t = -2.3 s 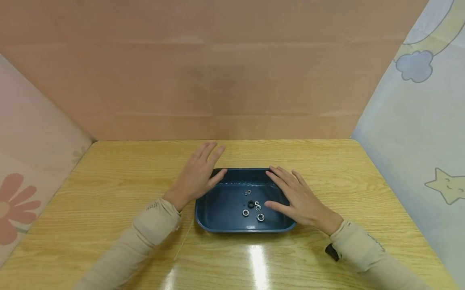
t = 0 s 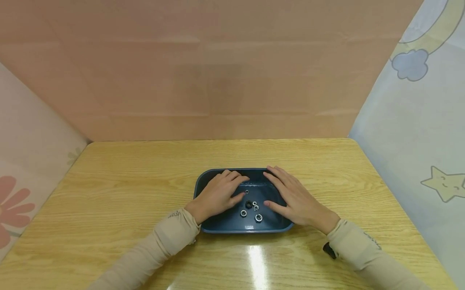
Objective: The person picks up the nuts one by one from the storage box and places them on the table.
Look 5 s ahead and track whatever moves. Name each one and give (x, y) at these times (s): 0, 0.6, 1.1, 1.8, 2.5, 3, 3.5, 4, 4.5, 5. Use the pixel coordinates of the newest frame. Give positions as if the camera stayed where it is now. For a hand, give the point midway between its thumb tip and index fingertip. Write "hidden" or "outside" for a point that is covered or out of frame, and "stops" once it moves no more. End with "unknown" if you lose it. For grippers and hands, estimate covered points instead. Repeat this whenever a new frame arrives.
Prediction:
left hand: (250, 188) (250, 196) (248, 200) (245, 202) (245, 205) (244, 204) (241, 201) stops

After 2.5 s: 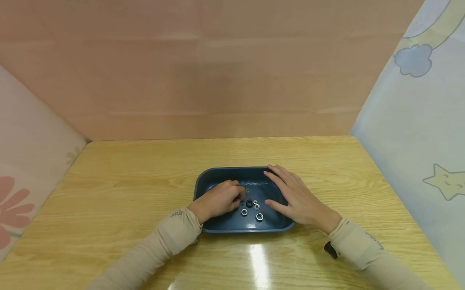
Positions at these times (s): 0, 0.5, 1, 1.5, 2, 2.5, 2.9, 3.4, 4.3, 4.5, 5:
left hand: (245, 205) (244, 203) (242, 200) (240, 201) (239, 200) (239, 200) (238, 197) (225, 185) (193, 174) (187, 174) (174, 176)

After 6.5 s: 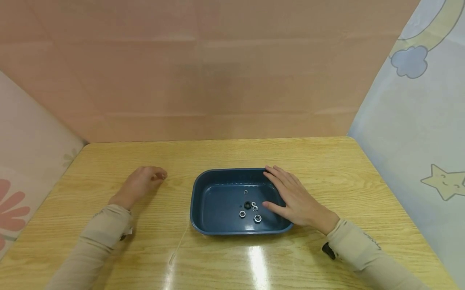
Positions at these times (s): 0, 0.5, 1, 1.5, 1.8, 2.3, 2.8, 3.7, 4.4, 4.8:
left hand: (165, 181) (166, 177) (173, 173) (179, 171) (184, 170) (190, 169) (202, 170) (223, 175) (239, 180) (247, 184)

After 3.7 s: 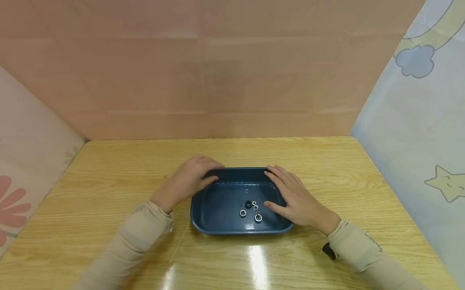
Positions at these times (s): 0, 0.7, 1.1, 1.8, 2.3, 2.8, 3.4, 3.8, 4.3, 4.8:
left hand: (224, 174) (240, 180) (248, 184) (251, 190) (251, 194) (250, 198) (247, 201) (249, 198) stops

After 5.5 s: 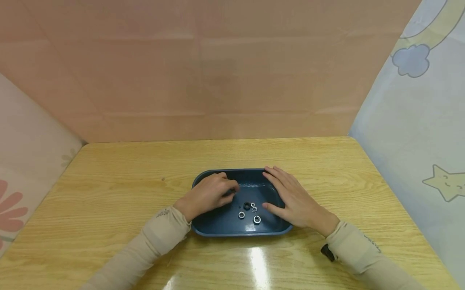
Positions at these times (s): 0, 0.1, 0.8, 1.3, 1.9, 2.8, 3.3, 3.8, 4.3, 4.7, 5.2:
small silver nut: hidden hidden (229, 186) (219, 181) (204, 175) (178, 174) (169, 176) (164, 177) (159, 179) (156, 182) hidden
left hand: (239, 196) (238, 197) (232, 190) (222, 184) (207, 178) (180, 177) (170, 177) (165, 179) (159, 183) (157, 186) (153, 188)

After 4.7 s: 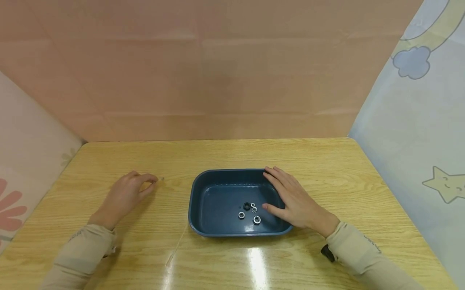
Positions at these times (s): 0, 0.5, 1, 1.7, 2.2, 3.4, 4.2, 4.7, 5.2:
left hand: (157, 186) (153, 188) (155, 190) (154, 191) (154, 191) (177, 181) (200, 184) (216, 188) (227, 190)

